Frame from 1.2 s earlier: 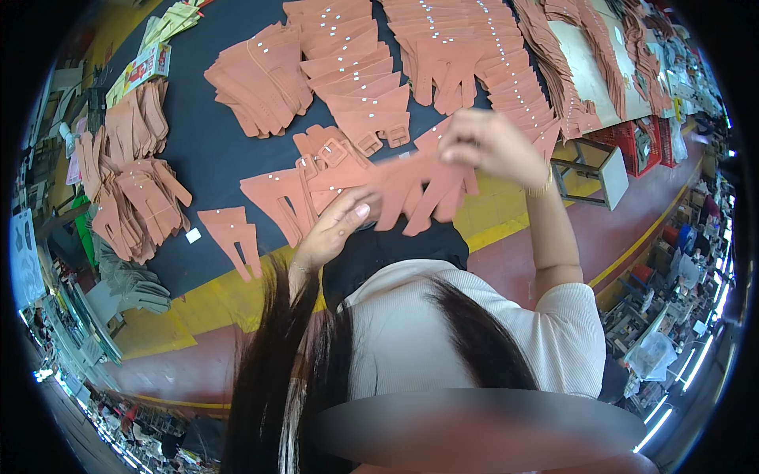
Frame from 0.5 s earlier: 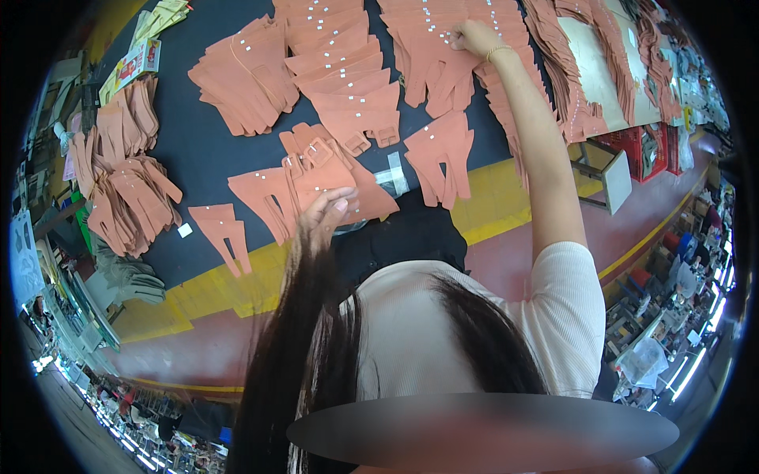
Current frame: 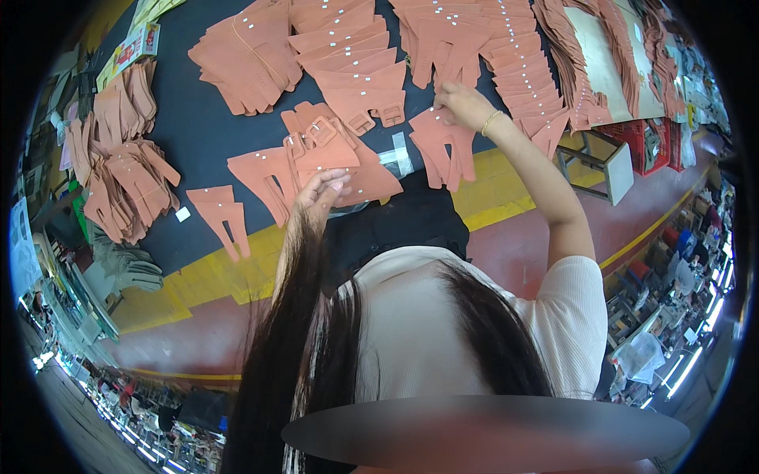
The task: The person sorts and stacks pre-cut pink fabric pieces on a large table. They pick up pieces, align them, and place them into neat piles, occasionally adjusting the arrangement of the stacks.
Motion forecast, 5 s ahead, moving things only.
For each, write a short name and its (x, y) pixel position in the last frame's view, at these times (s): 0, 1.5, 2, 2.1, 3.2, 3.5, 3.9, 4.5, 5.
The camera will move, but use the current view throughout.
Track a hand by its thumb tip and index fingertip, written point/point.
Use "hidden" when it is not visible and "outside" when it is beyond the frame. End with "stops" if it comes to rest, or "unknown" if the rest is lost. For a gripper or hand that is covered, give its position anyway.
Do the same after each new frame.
pink slotted fabric pieces: (444, 142) (422, 155) (418, 156) (418, 155) (427, 147) (440, 162) (434, 146) (425, 149) (394, 170)
pink slotted fabric pieces with white stickers: (266, 177) (266, 177) (271, 176) (270, 179) (270, 179) (273, 177) (268, 180) (268, 192) (265, 192)
left hand: (337, 183)/(343, 172) (283, 197)/(272, 192) (279, 192)/(272, 187) (281, 199)/(273, 194) (272, 183)/(255, 179) (261, 175)/(251, 176) (256, 177)/(251, 175) (263, 190)/(258, 186) (265, 187)/(260, 183)
right hand: (448, 115)/(443, 103) (467, 128)/(463, 129) (465, 133)/(462, 135) (465, 132)/(462, 134) (473, 150)/(471, 152) (476, 157)/(470, 158) (449, 114)/(447, 107) (450, 111)/(451, 107) (456, 156)/(453, 153)

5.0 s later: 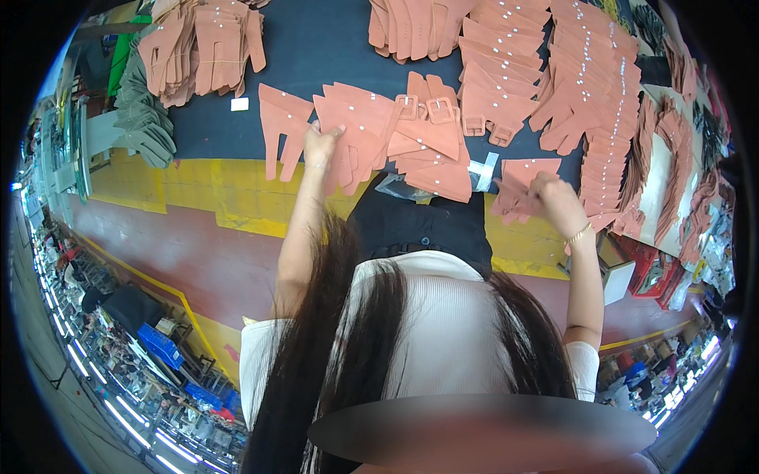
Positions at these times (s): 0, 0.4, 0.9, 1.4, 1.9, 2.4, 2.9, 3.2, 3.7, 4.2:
pink slotted fabric pieces: (525, 186) (373, 187) (361, 124) (362, 182) (367, 122) (371, 121) (366, 121) (407, 142) (557, 114) (561, 116)
pink slotted fabric pieces with white stickers: (350, 130) (307, 154) (275, 150) (299, 133) (277, 134) (265, 151) (270, 149) (270, 120) (407, 122) (481, 135)
pink slotted fabric piece: hidden (356, 120) (356, 120) (356, 120) (356, 120) (363, 123) (364, 124) (418, 149) (557, 116) (558, 117)
left hand: (342, 126)/(336, 120) (294, 144)/(289, 131) (262, 142)/(257, 127) (346, 107)/(320, 91) (276, 124)/(263, 130) (257, 153)/(248, 148) (257, 155)/(249, 146) (257, 121)/(247, 110) (378, 118)/(369, 94) (466, 114)/(455, 90)
right hand: (535, 200)/(534, 197) (396, 171)/(398, 167) (372, 105)/(371, 100) (386, 183)/(386, 178) (371, 110)/(374, 104) (386, 103)/(393, 96) (379, 104)/(378, 101) (449, 159)/(449, 150) (581, 113)/(582, 112) (573, 105)/(577, 98)

